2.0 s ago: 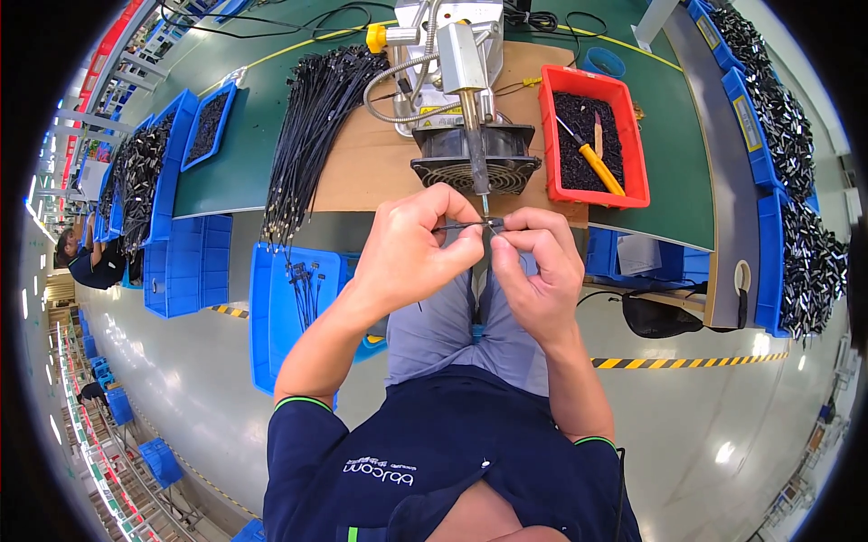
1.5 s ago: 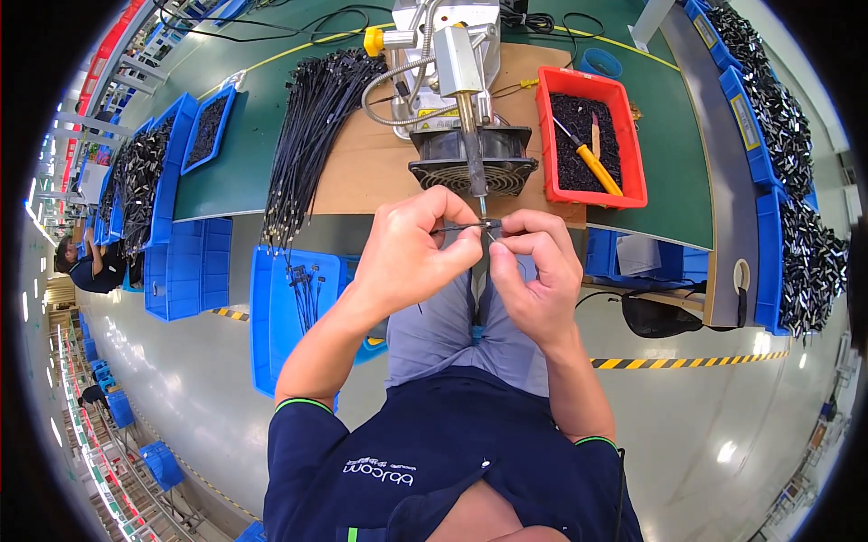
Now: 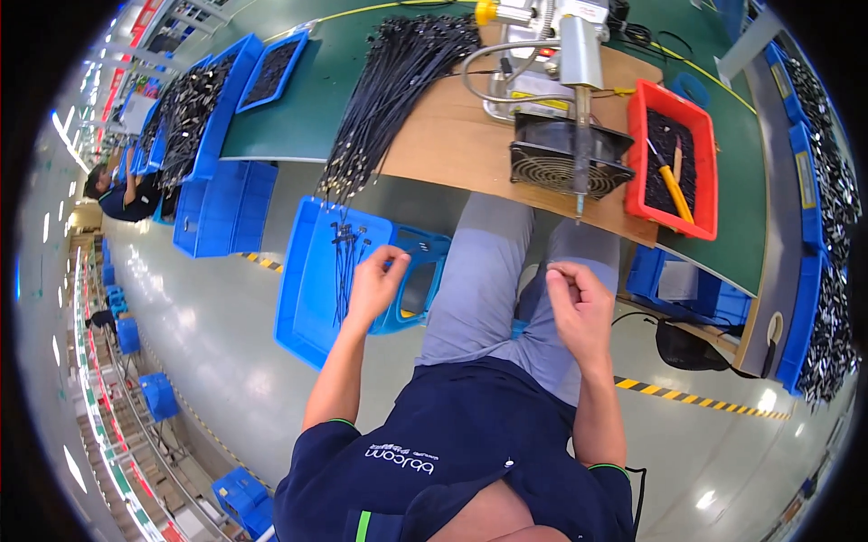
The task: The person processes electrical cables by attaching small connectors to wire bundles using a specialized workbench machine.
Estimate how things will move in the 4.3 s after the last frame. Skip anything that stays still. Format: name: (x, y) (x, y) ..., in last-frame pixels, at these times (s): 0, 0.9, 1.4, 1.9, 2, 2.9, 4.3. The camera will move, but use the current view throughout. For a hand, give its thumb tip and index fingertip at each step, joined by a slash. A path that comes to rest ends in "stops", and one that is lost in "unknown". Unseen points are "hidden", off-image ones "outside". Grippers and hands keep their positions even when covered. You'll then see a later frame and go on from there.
black cable with small connector: hidden (440, 75) (442, 67) (480, 163) (512, 240) (547, 270) (536, 265)
short thin solder wire: (549, 267) (564, 267) (567, 261) (588, 268) (603, 261) (592, 275) (606, 278)
left hand: (403, 260)/(400, 260) (444, 85)/(442, 66) (443, 71)/(440, 64) (459, 182)/(453, 179) (486, 252)/(482, 252) (555, 283)/(557, 267) (549, 276)/(545, 267)
right hand: (549, 276)/(550, 272) (562, 277)/(561, 274) (565, 272)/(563, 270) (581, 280)/(581, 263) (582, 287)/(592, 261) (571, 288)/(579, 270) (596, 287)/(598, 268)

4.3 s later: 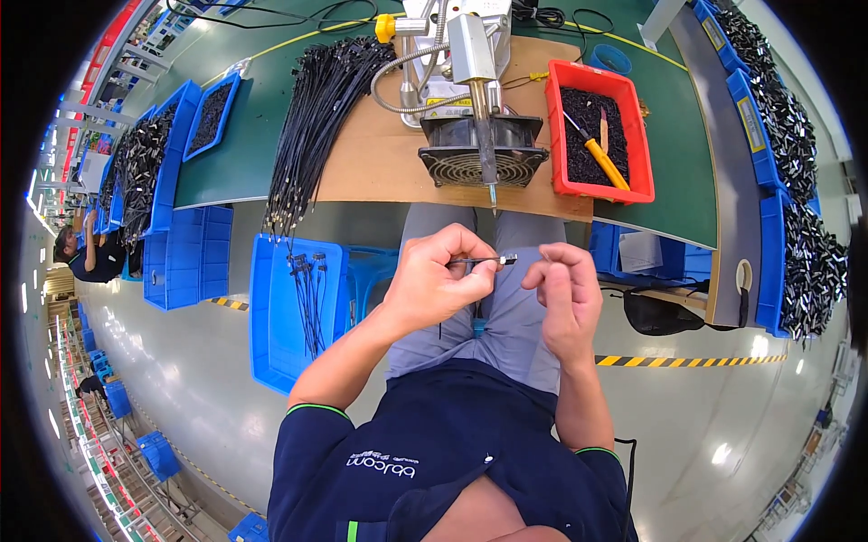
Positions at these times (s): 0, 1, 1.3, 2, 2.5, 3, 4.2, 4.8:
black cable with small connector: (472, 260) (474, 248) (472, 241) (468, 215) (468, 215) (467, 216) (458, 258) (315, 283)
short thin solder wire: (544, 260) (508, 256) (507, 247) (502, 224) (500, 222) (499, 226) (497, 256) (480, 248)
left hand: (487, 268)/(482, 261) (478, 258)/(476, 249) (477, 249)/(475, 242) (478, 225)/(470, 215) (478, 224)/(470, 215) (476, 224)/(467, 215) (464, 266)/(463, 263) (317, 287)/(314, 281)
right hand: (536, 270)/(535, 252) (508, 266)/(513, 263) (506, 259)/(511, 254) (504, 237)/(509, 232) (502, 234)/(507, 228) (502, 241)/(507, 236) (492, 265)/(493, 254) (487, 261)/(480, 256)

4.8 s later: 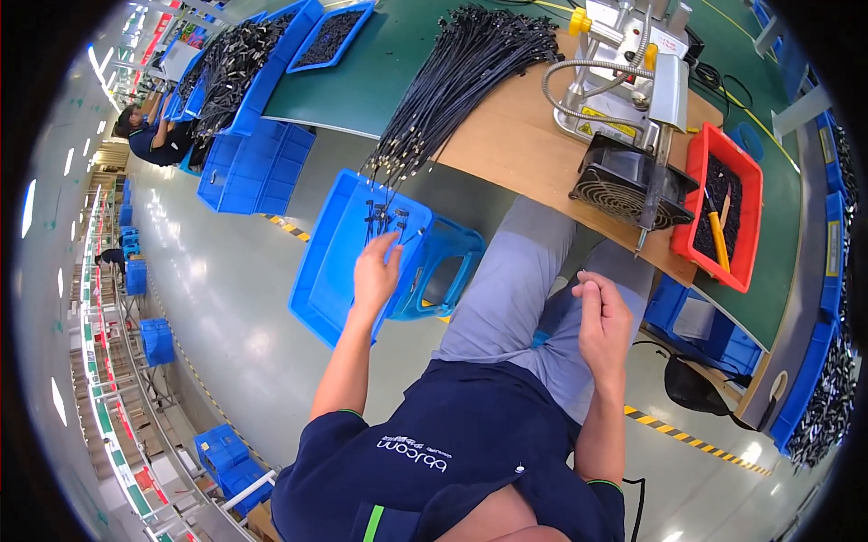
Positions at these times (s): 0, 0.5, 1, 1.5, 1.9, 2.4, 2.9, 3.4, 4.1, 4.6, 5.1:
black cable with small connector: hidden hidden hidden hidden hidden hidden (458, 70) (443, 59) (564, 309) (590, 300) (588, 298)
short thin solder wire: (582, 272) (575, 279) (606, 291) (605, 291) (599, 292) (602, 291) (599, 293) (595, 294) (640, 305) (632, 314) (623, 311)
left hand: (397, 246)/(395, 238) (399, 140)/(398, 136) (494, 56)/(488, 53) (494, 52)/(481, 53) (512, 34)/(512, 30) (501, 17)/(501, 17) (489, 46)/(479, 46) (466, 12)/(465, 18) (569, 326)/(580, 299) (597, 316)/(600, 301) (599, 311)/(595, 305)
right hand: (585, 287)/(578, 280) (576, 292)/(567, 285) (604, 304)/(596, 298) stops

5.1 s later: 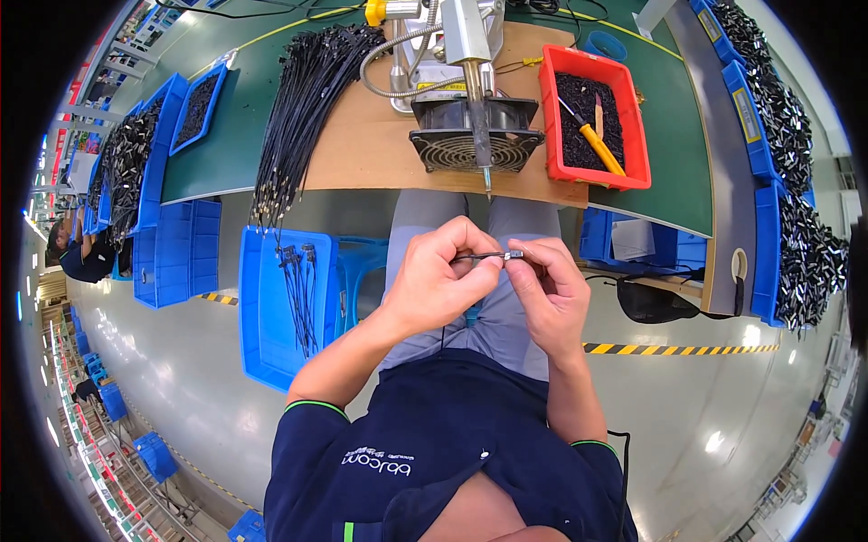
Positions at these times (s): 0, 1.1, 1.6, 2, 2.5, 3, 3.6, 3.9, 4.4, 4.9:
black cable with small connector: (473, 256) (463, 232) (463, 222) (462, 207) (462, 201) (460, 201) (461, 207) (459, 216) (446, 249) (302, 279)
short thin solder wire: (515, 255) (499, 244) (500, 231) (499, 217) (496, 215) (493, 216) (493, 221) (495, 230) (486, 245) (477, 245)
left hand: (490, 265)/(485, 260) (471, 240)/(467, 236) (469, 231)/(467, 225) (473, 217)/(466, 211) (471, 211)/(464, 205) (471, 211)/(462, 206) (472, 216)/(463, 211) (467, 226)/(461, 223) (460, 255)/(457, 253) (324, 272)/(324, 268)
right hand: (505, 267)/(507, 244) (498, 255)/(503, 253) (499, 245)/(501, 241) (499, 233)/(502, 228) (497, 227)/(500, 222) (495, 230)/(500, 225) (494, 236)/(499, 233) (496, 244)/(501, 240) (483, 253)/(486, 245) (476, 262)/(476, 252)

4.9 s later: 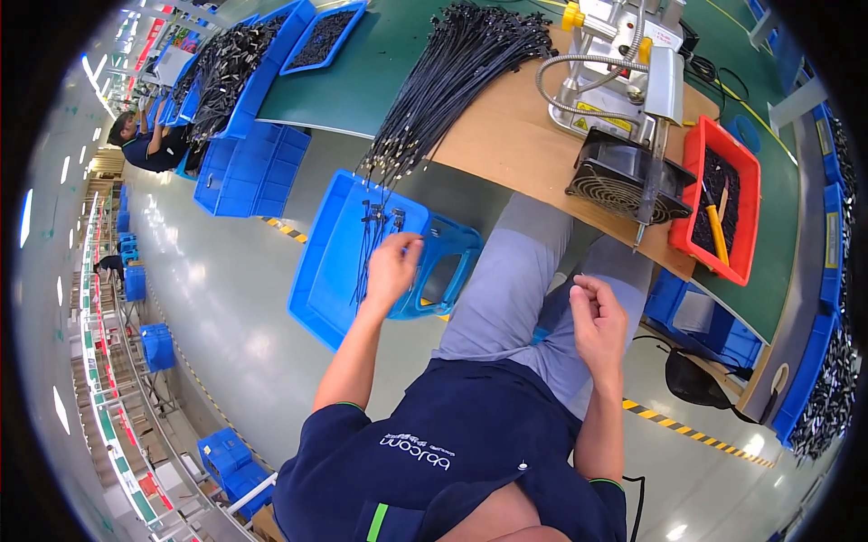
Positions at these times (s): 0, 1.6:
short thin solder wire: (578, 276) (594, 284)
left hand: (414, 245)/(413, 240) (467, 38)/(460, 40)
right hand: (572, 292)/(574, 282) (599, 295)/(590, 290)

